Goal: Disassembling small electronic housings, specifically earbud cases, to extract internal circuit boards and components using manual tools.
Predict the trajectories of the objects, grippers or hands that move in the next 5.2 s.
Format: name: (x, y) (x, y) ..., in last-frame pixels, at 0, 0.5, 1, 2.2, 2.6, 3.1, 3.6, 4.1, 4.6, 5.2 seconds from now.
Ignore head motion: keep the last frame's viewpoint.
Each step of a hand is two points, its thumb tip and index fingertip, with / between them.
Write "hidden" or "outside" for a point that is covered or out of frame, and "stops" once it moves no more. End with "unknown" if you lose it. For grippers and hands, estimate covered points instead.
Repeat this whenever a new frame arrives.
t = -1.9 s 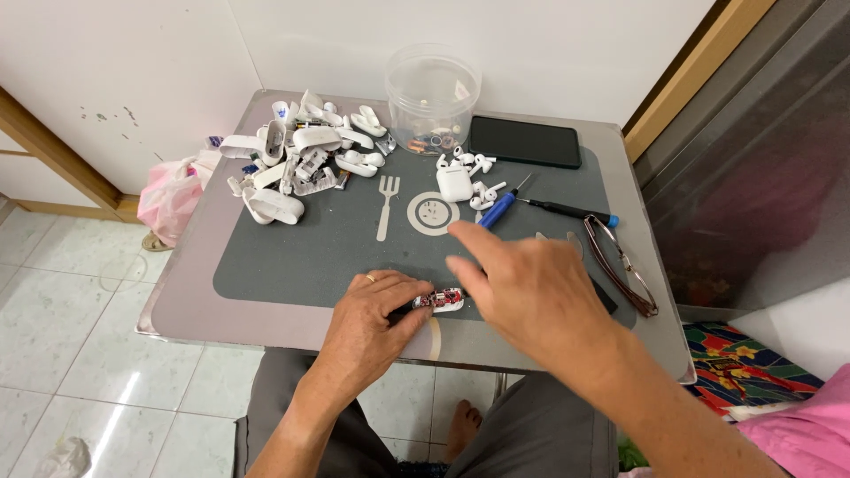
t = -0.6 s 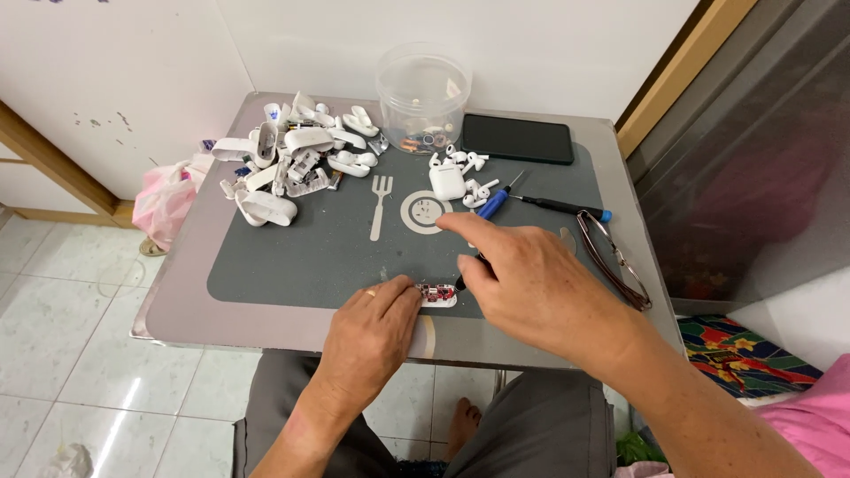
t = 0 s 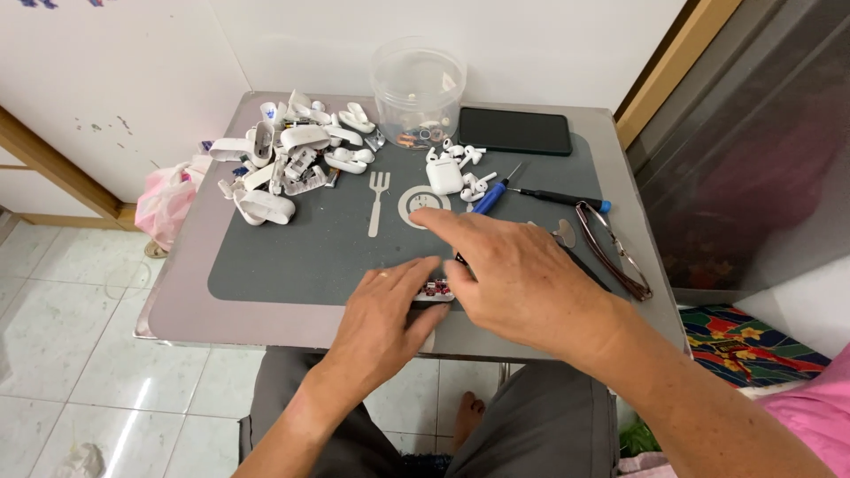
black precision screwdriver: (461, 260) (456, 261) (461, 262) (470, 265) (483, 263) (526, 277) (532, 273) (514, 258) (536, 258) (532, 260)
left hand: (445, 305)/(442, 275) (450, 305)/(451, 278) (451, 300)/(450, 276) (450, 293)/(454, 283) (451, 293)/(457, 283) (454, 286)/(458, 286) (473, 267)/(467, 274) (459, 238)/(479, 218) (421, 196)/(396, 209) (440, 298)/(427, 259)
right hand: (451, 263)/(421, 213) (443, 271)/(404, 213) (457, 270)/(413, 211) (467, 254)/(429, 213) (498, 264)/(460, 231) (547, 278)/(548, 249) (553, 272)/(559, 242) (549, 278)/(550, 258) (556, 275)/(551, 260) (529, 333)/(527, 318)

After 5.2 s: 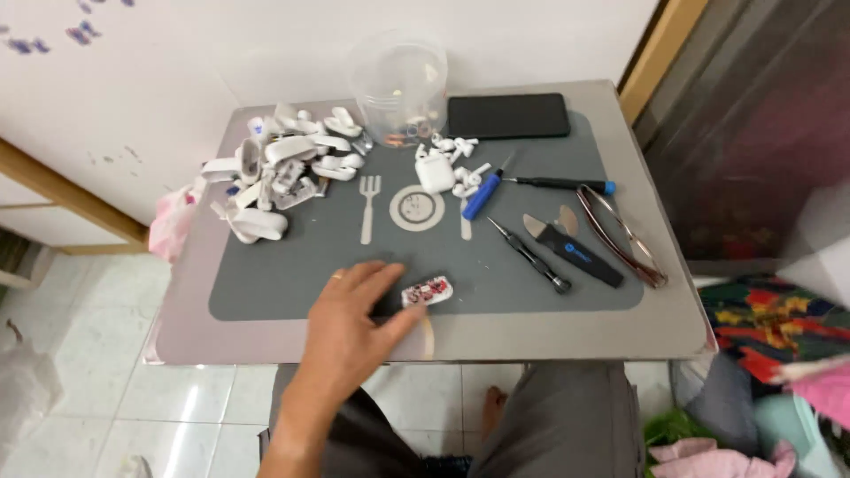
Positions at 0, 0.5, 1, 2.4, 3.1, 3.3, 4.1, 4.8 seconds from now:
white earbud case inner housing: (426, 292) (407, 306) (398, 302) (420, 306) (411, 305) (415, 304) (416, 292) (403, 289)
left hand: (431, 314)/(416, 274) (405, 315)/(409, 299) (394, 310)/(398, 291) (423, 298)/(427, 279) (414, 270)/(424, 262) (415, 273)/(426, 266) (414, 285)/(424, 262) (405, 252)/(425, 242)
right hand: (517, 352)/(515, 336) (429, 322)/(425, 314) (415, 320)/(408, 316) (438, 292)/(437, 306) (438, 290)/(432, 298) (440, 293)/(435, 297) (449, 292)/(443, 296) (432, 299)/(424, 300)

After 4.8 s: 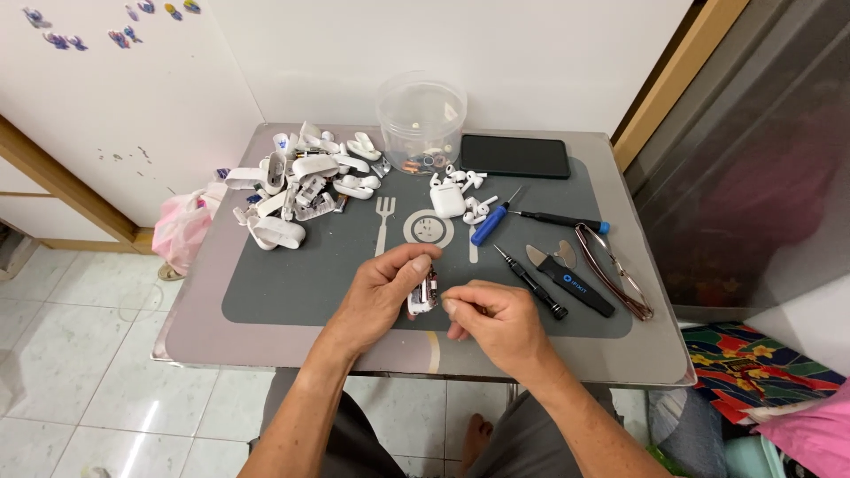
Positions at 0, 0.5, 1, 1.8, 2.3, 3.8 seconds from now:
white earbud case inner housing: (422, 293) (429, 295) (437, 294) (380, 281) (386, 288) (439, 287)
left hand: (427, 259)/(445, 251) (437, 262)/(452, 252) (442, 269)/(453, 270) (369, 270)/(377, 263) (371, 284)/(388, 285) (438, 290)/(434, 294)
right hand: (448, 305)/(441, 305) (447, 310)/(440, 310) (449, 309)/(445, 315) (462, 270)/(456, 273) (437, 221)/(437, 224) (470, 328)/(449, 284)

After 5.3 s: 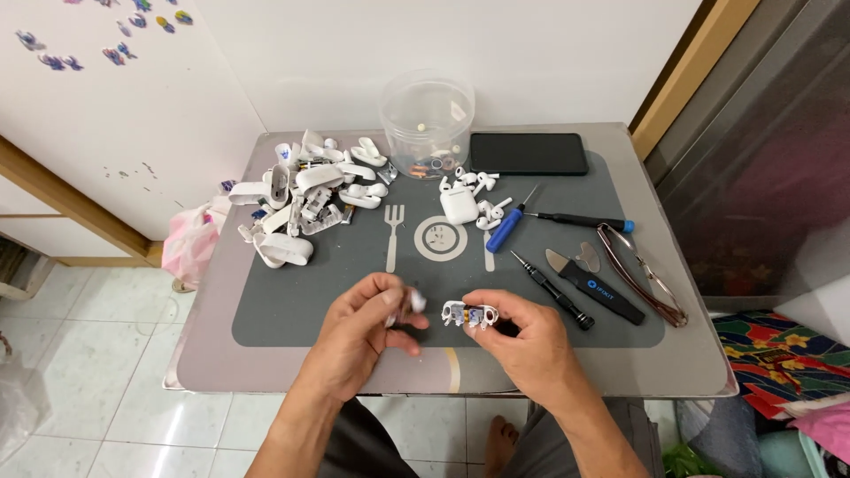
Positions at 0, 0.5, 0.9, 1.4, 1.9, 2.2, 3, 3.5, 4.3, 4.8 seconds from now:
white earbud case inner housing: (470, 315) (473, 312) (472, 311) (460, 302) (457, 312) (434, 290) (362, 179) hidden hidden hidden
red circuit board with battery: hidden hidden hidden (388, 343) (418, 343) (399, 330) hidden hidden hidden hidden
left hand: (410, 296)/(396, 301) (453, 317)/(460, 296) (458, 313)/(457, 301) (393, 286)/(411, 306) (434, 303)/(447, 314) (394, 280)/(396, 287) (296, 165)/(319, 163) (370, 219)/(373, 206) (372, 180)/(380, 183) (442, 211)/(437, 190)
right hand: (470, 328)/(464, 304) (477, 325)/(465, 287) (480, 323)/(467, 292) (464, 323)/(463, 292) (460, 330)/(455, 297) (460, 328)/(459, 289) (463, 320)/(455, 297) stops

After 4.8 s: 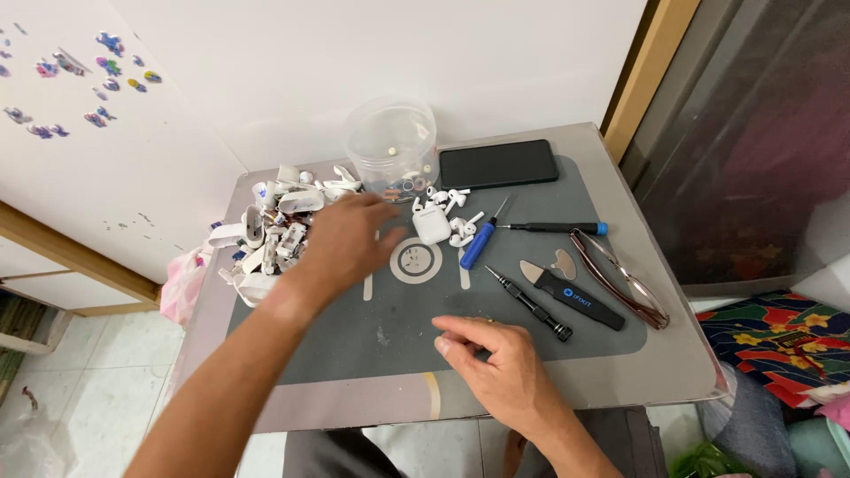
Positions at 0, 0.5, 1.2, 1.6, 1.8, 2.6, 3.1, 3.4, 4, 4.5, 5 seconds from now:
white earbud case with hinged lid: (430, 224) (440, 203) (432, 342) (427, 343) (417, 331) (406, 333) (405, 336) (406, 338) (427, 335) (407, 336) (419, 344)
blue-handled screwdriver: (478, 243) (478, 243) (478, 243) (478, 243) (478, 243) (511, 291) (509, 377) (503, 372) (487, 361) (490, 369) (493, 376)
left hand: (416, 233)/(410, 212) (426, 208)/(435, 189) (419, 333)/(431, 312) (414, 343)/(411, 320) (408, 341)/(408, 312) (389, 325)/(402, 305) (388, 331)/(398, 309) (391, 331)/(403, 311) (432, 330)/(429, 312) (391, 323)/(409, 317) (405, 327)/(424, 327)
right hand: (443, 345)/(433, 325) (446, 342)/(436, 325) (451, 359)/(438, 340) (466, 339)/(457, 305) (512, 311)/(514, 280) (514, 334)/(512, 267) (487, 381)/(483, 356) (485, 371)/(480, 360) (488, 376)/(470, 349) (480, 378)/(459, 350) (474, 383)/(448, 356)

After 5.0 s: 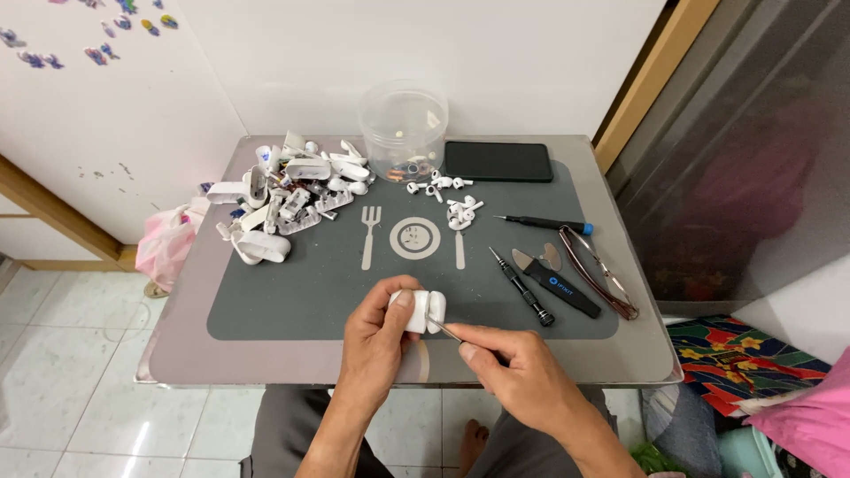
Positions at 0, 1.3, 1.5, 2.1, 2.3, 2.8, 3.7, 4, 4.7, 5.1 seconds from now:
white earbud case with hinged lid: (418, 311) (413, 320) (416, 312) (426, 317) (447, 326) (428, 305) (441, 290) (427, 294) stops
blue-handled screwdriver: (481, 349) (448, 309) (449, 309) (461, 359) (462, 350) (434, 327) (454, 314) (475, 316) (450, 322) (445, 325)
left hand: (407, 293)/(424, 296) (400, 281)/(409, 307) (391, 266)/(411, 304) (408, 275)/(421, 316) (437, 284)/(435, 326) (403, 265)/(393, 316) (419, 252)/(411, 292) (410, 254)/(421, 281) (410, 251)/(421, 289) (403, 251)/(414, 290)
right hand: (466, 350)/(442, 327) (428, 319)/(421, 298) (460, 335)/(438, 346) (457, 356)/(439, 363) (460, 355)/(479, 382) (447, 341)/(452, 356) (468, 327)/(475, 351) (439, 313)/(456, 291) (458, 330)/(443, 344) (456, 334)/(461, 362)

